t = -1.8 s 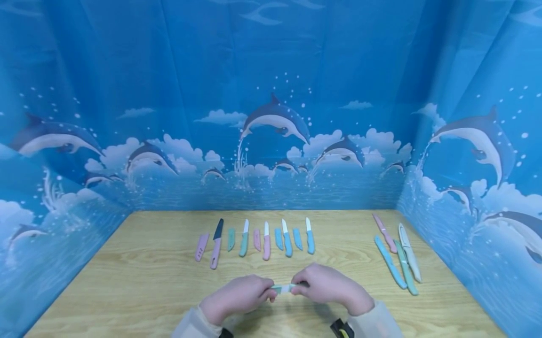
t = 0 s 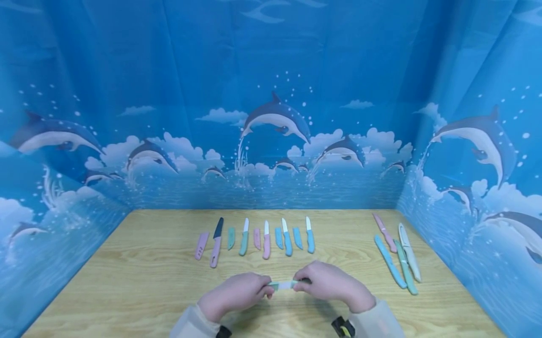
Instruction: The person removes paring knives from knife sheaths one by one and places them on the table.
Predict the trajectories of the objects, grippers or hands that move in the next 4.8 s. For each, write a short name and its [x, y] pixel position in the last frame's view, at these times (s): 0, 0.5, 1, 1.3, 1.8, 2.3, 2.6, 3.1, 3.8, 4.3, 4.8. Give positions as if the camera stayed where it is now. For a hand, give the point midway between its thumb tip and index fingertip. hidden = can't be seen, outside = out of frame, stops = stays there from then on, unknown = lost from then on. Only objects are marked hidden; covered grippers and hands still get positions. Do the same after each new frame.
green-handled paring knife: [294, 284] [295, 283] [296, 282] [297, 281] [299, 279] [302, 270] [287, 270] [258, 274] [242, 292] [236, 294] [237, 294]
green knife sheath: [273, 285] [272, 285] [270, 284] [270, 284] [267, 282] [260, 277] [246, 273] [220, 279] [223, 278] [222, 287] [222, 288]
left hand: [272, 296] [270, 296] [269, 294] [269, 294] [267, 290] [260, 286] [245, 280] [220, 285] stops
right hand: [291, 291] [292, 290] [293, 288] [295, 288] [297, 285] [300, 277] [289, 277] [259, 280] [241, 290] [236, 291] [235, 290]

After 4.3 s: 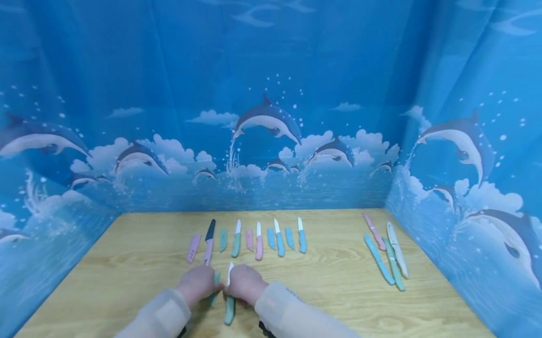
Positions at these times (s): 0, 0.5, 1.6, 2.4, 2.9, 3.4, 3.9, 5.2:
green-handled paring knife: [229, 296] [230, 296] [229, 276] stops
blue-handled paring knife: [384, 269] [384, 269] [384, 269] [384, 269] hidden hidden hidden [288, 280]
blue knife sheath: [371, 245] [371, 245] [371, 245] [371, 245] hidden hidden hidden [268, 278]
left hand: [216, 289] [216, 290] [215, 292] [214, 292] [215, 291] [215, 291] [214, 279] [270, 269]
right hand: [229, 293] [228, 292] [332, 258] [376, 255] unknown

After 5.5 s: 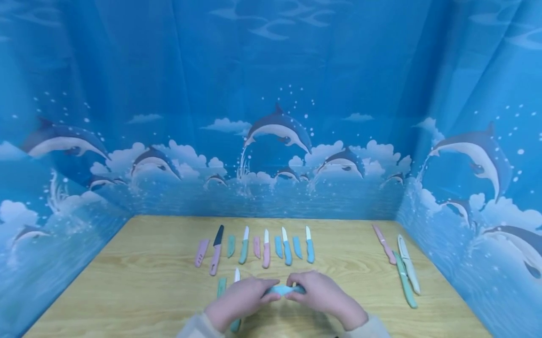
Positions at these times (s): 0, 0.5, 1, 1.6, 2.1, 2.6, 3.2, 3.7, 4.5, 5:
left hand: [281, 292] [278, 304] stops

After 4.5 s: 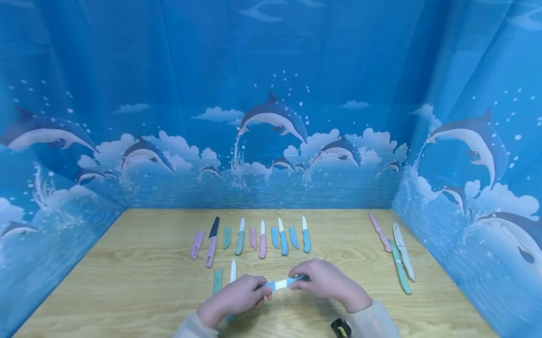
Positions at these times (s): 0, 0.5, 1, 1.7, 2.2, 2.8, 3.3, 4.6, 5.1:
blue-handled paring knife: [292, 281] [293, 280] [293, 280] [296, 278] [299, 276] [307, 267] [292, 272] [274, 297] [267, 301]
blue knife sheath: [269, 286] [269, 286] [268, 287] [267, 286] [265, 283] [257, 276] [251, 274] [249, 285] [250, 288]
left hand: [271, 296] [271, 296] [272, 296] [269, 295] [267, 293] [261, 283] [252, 277] [250, 280] [250, 282]
right hand: [289, 286] [289, 286] [290, 286] [292, 283] [295, 280] [303, 272] [291, 280] [272, 297] [265, 301]

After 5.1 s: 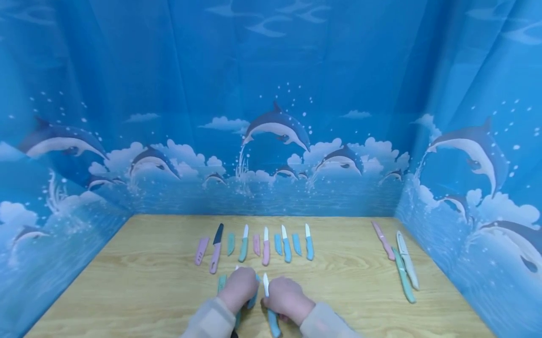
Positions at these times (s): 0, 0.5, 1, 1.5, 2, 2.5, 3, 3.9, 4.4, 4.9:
pink paring knife with sheath: [384, 241] [384, 241] [384, 241] [384, 241] [384, 241] [384, 241] [384, 241] [374, 234] [366, 234] [354, 233]
left hand: [253, 287] [253, 285] [251, 286] [249, 283] [249, 283] [249, 283] [249, 284] [250, 281] [249, 282] [256, 271]
right hand: [269, 306] [269, 305] [268, 303] [268, 304] [292, 278] [334, 237] [364, 231] [377, 235] unknown

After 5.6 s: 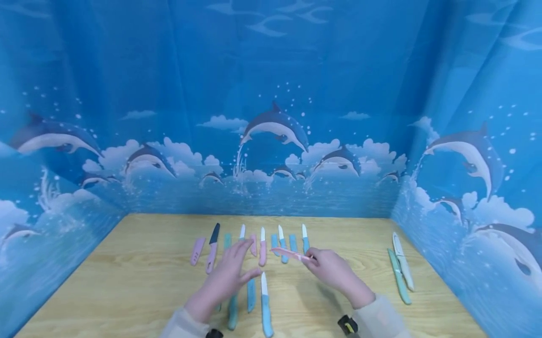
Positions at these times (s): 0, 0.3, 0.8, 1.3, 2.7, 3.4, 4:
pink paring knife with sheath: [298, 256] [283, 272] [283, 284] [281, 285] [286, 290] stops
left hand: [256, 255] [268, 266] [281, 288] [278, 294] [278, 300] stops
right hand: [303, 263] [288, 276] [281, 287] [280, 290] [282, 293] stops

